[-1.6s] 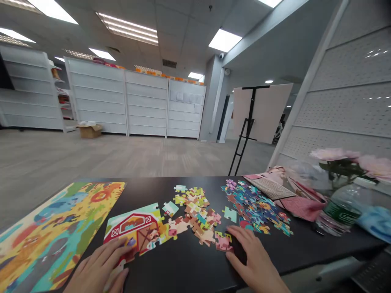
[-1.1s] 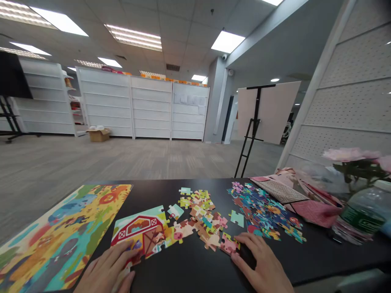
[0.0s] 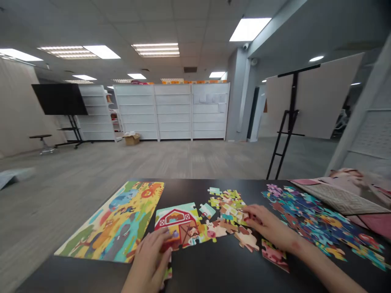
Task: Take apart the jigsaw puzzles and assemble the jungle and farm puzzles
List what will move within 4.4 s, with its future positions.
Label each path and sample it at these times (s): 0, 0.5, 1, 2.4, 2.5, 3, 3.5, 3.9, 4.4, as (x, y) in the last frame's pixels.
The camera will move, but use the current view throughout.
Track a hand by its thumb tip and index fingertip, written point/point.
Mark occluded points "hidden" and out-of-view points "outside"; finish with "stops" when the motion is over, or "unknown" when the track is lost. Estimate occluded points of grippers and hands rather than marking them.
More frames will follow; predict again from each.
pink pig corner puzzle piece: hidden hidden (220, 272) (147, 287) (145, 290) (150, 292) (153, 288) stops
pink and green pig puzzle piece: (275, 256) (274, 252) hidden (220, 260) (220, 260) (220, 260) (220, 260) (221, 257) (199, 262)
left hand: (168, 249)/(173, 236) (166, 275)/(180, 255) (162, 266)/(179, 250) (142, 271)/(160, 261) (144, 276)/(158, 271) (146, 282)/(157, 281) (146, 287)/(156, 277) outside/(160, 261) (158, 282)/(170, 260)
right hand: (249, 218)/(242, 212) (274, 250)/(269, 240) (227, 280)/(218, 257) (171, 277)/(165, 281) (171, 279)/(165, 283) outside/(167, 292) outside/(166, 284) (221, 261)/(221, 246) (207, 271)/(194, 255)

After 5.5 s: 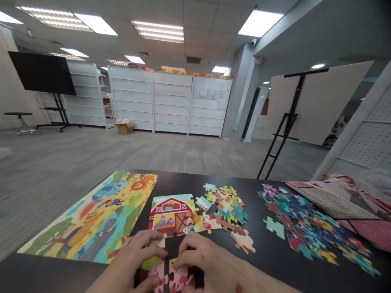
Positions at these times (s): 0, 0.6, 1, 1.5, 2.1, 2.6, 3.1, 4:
pink pig corner puzzle piece: (158, 277) (164, 269) (167, 265) (158, 265) stops
pink and green pig puzzle piece: (179, 278) (177, 271) (182, 267) (175, 265) stops
farmer overalls puzzle piece: hidden hidden hidden hidden (232, 214) (221, 221) (189, 237) (192, 238)
cream and brown cow puzzle piece: (243, 239) (243, 239) (243, 239) (241, 240) (224, 242) stops
left hand: (156, 276)/(167, 258) (162, 263)/(174, 255) (158, 268)/(175, 268) (164, 271)/(170, 269) (157, 265)/(173, 238) (160, 264)/(172, 235) (161, 267)/(172, 237) (156, 263)/(166, 240)
right hand: outside/(171, 273) (182, 279)/(175, 275) (193, 258)/(180, 253) (256, 256)/(251, 248) (233, 219)/(226, 206) (226, 216)/(220, 209) (194, 233)/(188, 235) (197, 248)/(190, 238)

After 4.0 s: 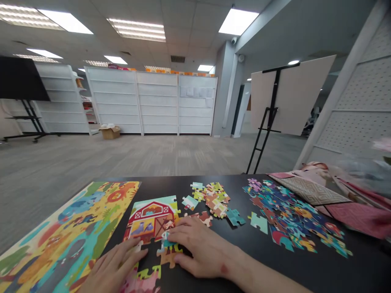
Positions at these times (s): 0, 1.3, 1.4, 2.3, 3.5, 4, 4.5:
tan farmyard puzzle piece: hidden (213, 199) (214, 196) (151, 243) (156, 247) stops
left hand: (132, 284)/(145, 254) (133, 288)/(146, 254) (133, 288)/(147, 254) outside/(144, 257) (153, 277)/(149, 266) unknown
right hand: (173, 261)/(166, 250) (209, 203)/(210, 197) (211, 197)/(212, 194) (145, 248)/(151, 247) (229, 191)/(225, 195) (228, 224)/(223, 207) (218, 217)/(214, 207)

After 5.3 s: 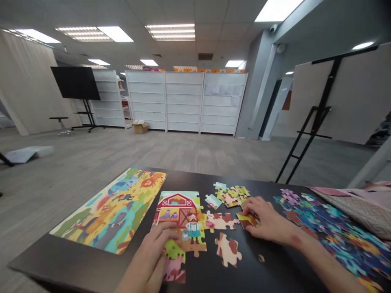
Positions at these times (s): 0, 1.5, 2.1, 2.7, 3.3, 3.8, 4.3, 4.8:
brown puzzle piece with green stripe: (247, 220) (197, 266) stops
teal puzzle piece: hidden (210, 230) (237, 226) hidden hidden (275, 229) stops
left hand: (163, 253)/(178, 241) (185, 268)/(191, 272) (186, 269)/(194, 277) (187, 274)/(194, 277) (189, 273)/(195, 276) (170, 276)/(189, 262) (174, 277)/(191, 260) (175, 273)/(190, 273)
right hand: (250, 226)/(246, 220) (216, 244)/(207, 227) (230, 231)/(224, 222) (228, 219)/(227, 218) (225, 219)/(219, 225) (215, 273)/(209, 251) (209, 282)/(198, 274) (226, 220)/(217, 215)

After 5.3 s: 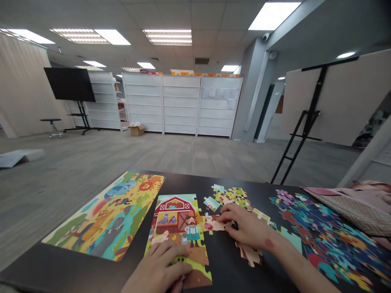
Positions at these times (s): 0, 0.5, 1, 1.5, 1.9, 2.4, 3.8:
cream and brown cow puzzle piece: (250, 253) (250, 253) (234, 264) (216, 269) (221, 267) (222, 261) (231, 240)
right hand: (228, 226)/(217, 226) (245, 232)/(236, 225) (252, 284)/(227, 261) (229, 291)/(216, 270) outside/(218, 261) (232, 283)/(219, 256) (241, 249)/(234, 242)

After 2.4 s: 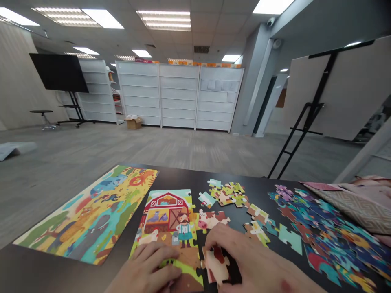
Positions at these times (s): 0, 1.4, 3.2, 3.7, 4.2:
cream and brown cow puzzle piece: (216, 265) (227, 239) stops
brown and lime puzzle piece: (257, 232) (257, 232) (257, 232) (257, 232) (262, 267)
right hand: (226, 290)/(213, 259) (238, 250)/(230, 242) unknown

